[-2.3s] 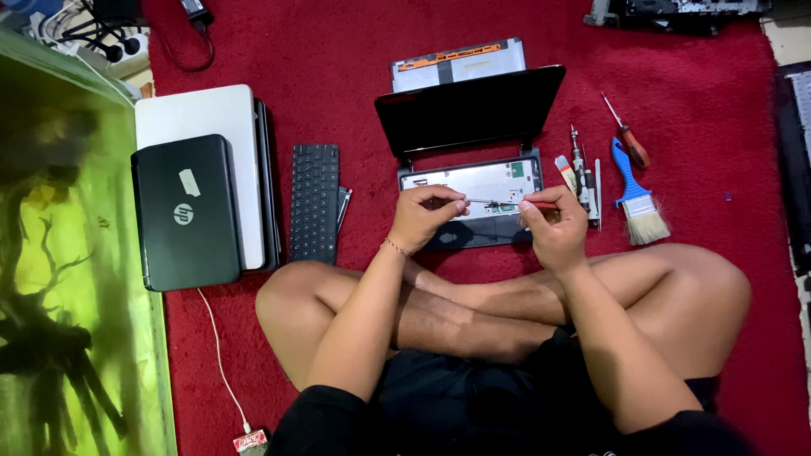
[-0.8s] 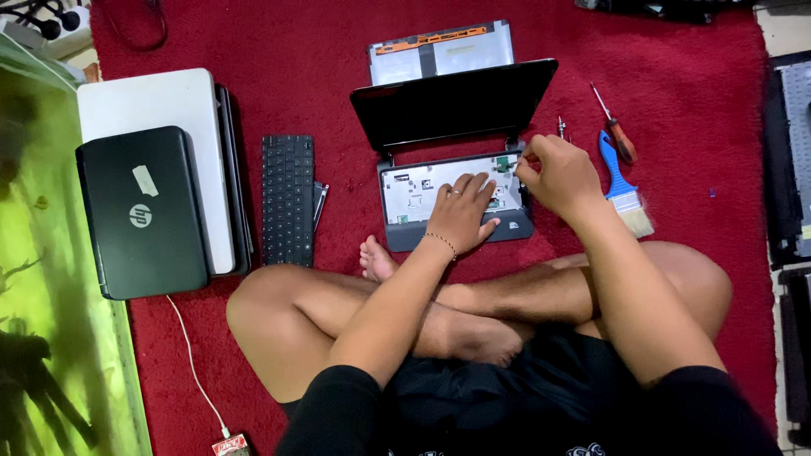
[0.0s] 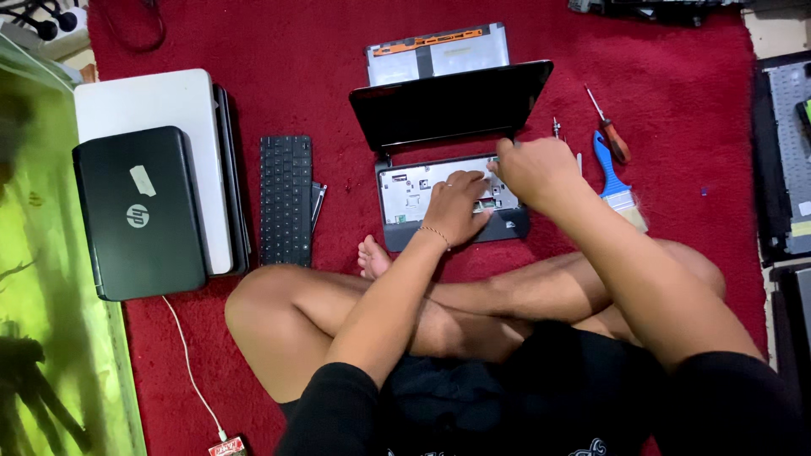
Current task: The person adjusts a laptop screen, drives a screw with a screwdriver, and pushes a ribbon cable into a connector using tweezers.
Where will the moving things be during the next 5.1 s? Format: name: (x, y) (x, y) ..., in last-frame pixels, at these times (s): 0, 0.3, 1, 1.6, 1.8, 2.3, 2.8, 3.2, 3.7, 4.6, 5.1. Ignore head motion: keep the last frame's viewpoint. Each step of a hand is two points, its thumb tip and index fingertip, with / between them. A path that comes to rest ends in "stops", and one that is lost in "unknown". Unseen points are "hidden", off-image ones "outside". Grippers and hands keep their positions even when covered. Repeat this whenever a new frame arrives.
slim red precision screwdriver: (503, 161) (502, 157) (502, 151) (501, 159) (509, 154) (510, 156) (516, 152) (523, 178) (519, 201) (498, 209) (496, 211)
left hand: (489, 215)/(488, 184) (505, 179)/(490, 132) (498, 160)/(500, 110) (508, 166)/(510, 156) (488, 197)/(488, 171) (491, 197)/(489, 171) (390, 196)/(389, 192) (351, 209)/(352, 205) (361, 209)/(358, 208) (430, 204)/(438, 214) (435, 209)/(440, 217)
right hand: (499, 163)/(513, 156) (514, 154)/(520, 151) (511, 155)/(512, 139) (513, 154)/(509, 149) (522, 148)/(520, 148) (519, 165)/(527, 165) (518, 174)/(521, 168) (525, 180)/(531, 171) (519, 208)/(520, 196) (507, 207)/(508, 204) (509, 209)/(509, 204)

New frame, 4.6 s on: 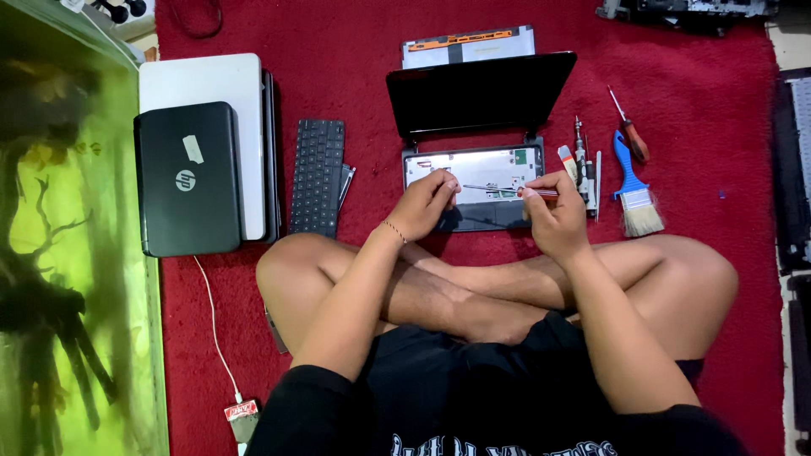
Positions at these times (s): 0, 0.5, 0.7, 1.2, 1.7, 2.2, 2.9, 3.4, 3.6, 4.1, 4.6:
slim red precision screwdriver: (516, 190) (514, 193) (514, 195) (517, 196) (573, 165) (570, 168) (569, 169) (558, 174) stops
left hand: (451, 183)/(458, 193) (456, 187)/(460, 196) (456, 189)/(460, 198) (458, 194)/(464, 200) (489, 204)/(490, 181) (524, 217)/(526, 187) (523, 215)/(528, 184) stops
right hand: (525, 188)/(525, 186) (526, 192)/(526, 187) (524, 194)/(524, 189) (524, 195)/(527, 190) (574, 169)/(578, 159) (572, 172)/(577, 164) (574, 174)/(579, 165) (560, 177)/(569, 176) stops

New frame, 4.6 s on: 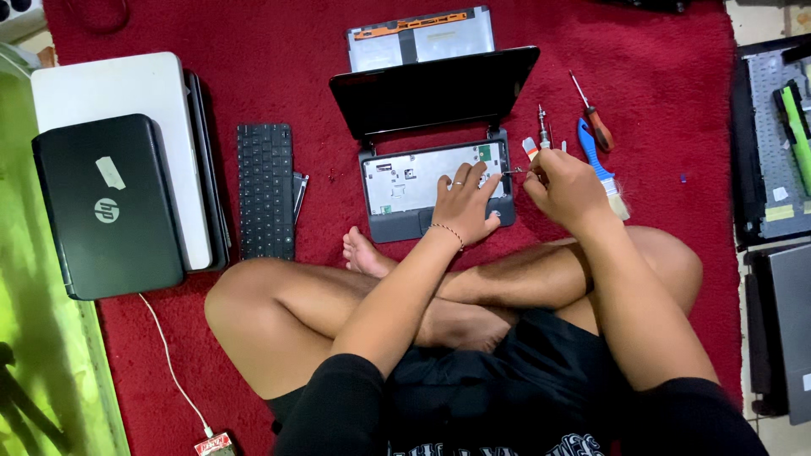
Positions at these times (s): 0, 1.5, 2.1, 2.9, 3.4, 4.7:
left hand: (493, 217)/(496, 178) (487, 182)/(490, 177) (487, 183)/(490, 179) (492, 203)/(497, 183) (493, 205)/(498, 183) (522, 169)/(521, 159)
right hand: (530, 177)/(537, 170) (539, 173)/(540, 164) (541, 173)/(540, 165) (540, 173)/(546, 166) (538, 174)/(543, 164) (520, 163)/(535, 152)

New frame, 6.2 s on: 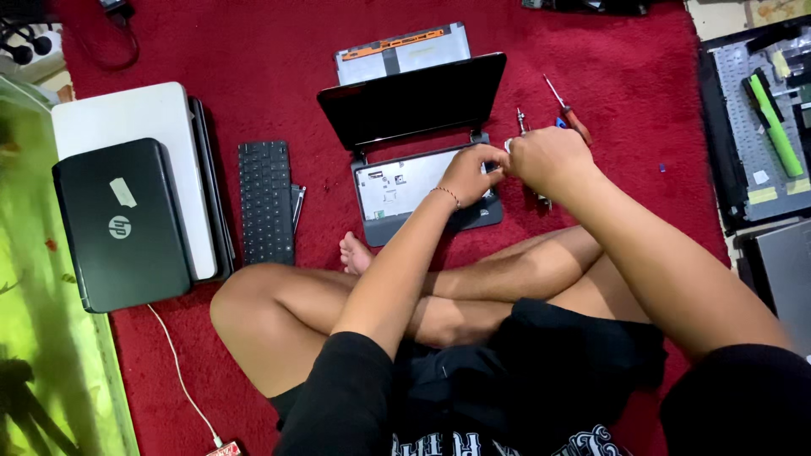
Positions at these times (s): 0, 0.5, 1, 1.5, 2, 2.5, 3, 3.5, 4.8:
slim red precision screwdriver: (506, 163) (499, 164) (497, 163) (500, 167) (495, 163) (501, 167) (477, 192) (456, 197) (468, 212)
left hand: (504, 173)/(511, 169) (505, 174)/(508, 171) (493, 205)/(490, 167) (492, 206)/(487, 169) (491, 205)/(485, 173) (486, 211)/(484, 179) (440, 216)/(447, 208) (342, 202)/(342, 202) (402, 206)/(410, 208)
right hand: (512, 153)/(522, 160) (507, 158)/(513, 156) (501, 165)/(506, 158) (503, 165)/(517, 156) (493, 166)/(503, 155) (501, 162)/(507, 148) (473, 190)/(477, 192) (458, 195)/(462, 195) (479, 208)/(482, 205)

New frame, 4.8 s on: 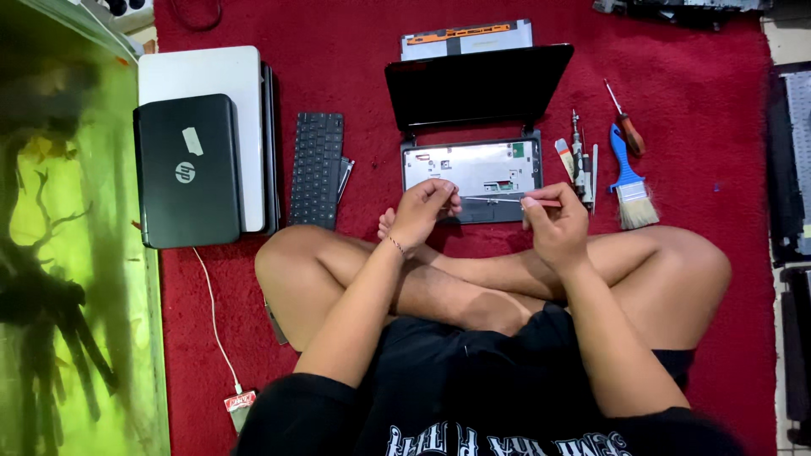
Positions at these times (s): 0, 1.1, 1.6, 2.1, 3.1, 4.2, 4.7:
slim red precision screwdriver: (514, 200) (517, 202) (523, 201) (581, 179) (563, 185) (550, 177) (552, 176)
left hand: (449, 187)/(456, 191) (462, 194)/(464, 200) (473, 198)/(475, 196) (517, 237)/(526, 207) (517, 236)/(527, 203) (547, 186)/(557, 141) (553, 186)/(561, 182)
right hand: (527, 197)/(530, 195) (529, 199)/(531, 197) (530, 200)/(534, 196) (581, 181)/(589, 173) (562, 187)/(568, 180) (550, 179)/(566, 173) (564, 175)/(568, 172)

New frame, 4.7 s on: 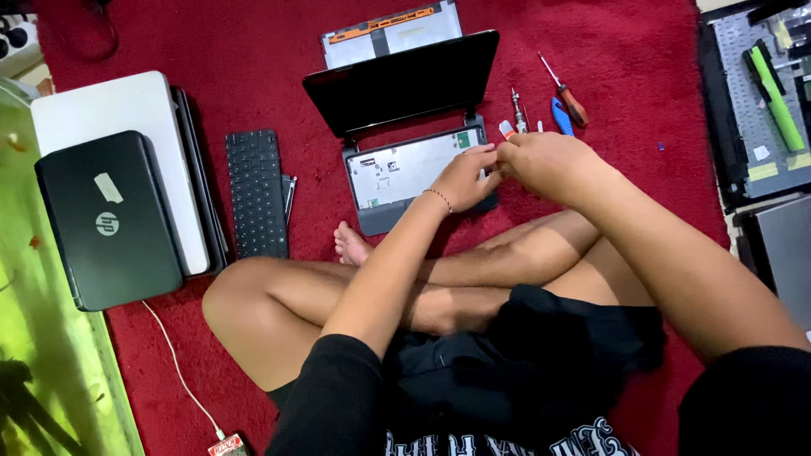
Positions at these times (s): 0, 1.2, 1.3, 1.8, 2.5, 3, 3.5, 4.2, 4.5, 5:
slim red precision screwdriver: (495, 166) (498, 169) (497, 171) (493, 175) (493, 177) (501, 176) (483, 185) (454, 172) (437, 179) (437, 183)
left hand: (499, 175)/(507, 170) (502, 181)/(505, 175) (502, 179)/(508, 174) (499, 188)/(501, 179) (484, 210)/(443, 150) (343, 188)/(343, 182) (335, 198)/(331, 196) (364, 189)/(370, 190) (381, 194)/(383, 189) (379, 194)/(378, 185)
right hand: (506, 164)/(509, 160) (511, 166)/(515, 158) (505, 168)/(518, 162) (506, 163)/(510, 165) (496, 172)/(505, 175) (507, 177)/(519, 177) (486, 186)/(491, 180) (468, 177)/(467, 166) (453, 179)/(451, 172) (452, 182)/(449, 176)

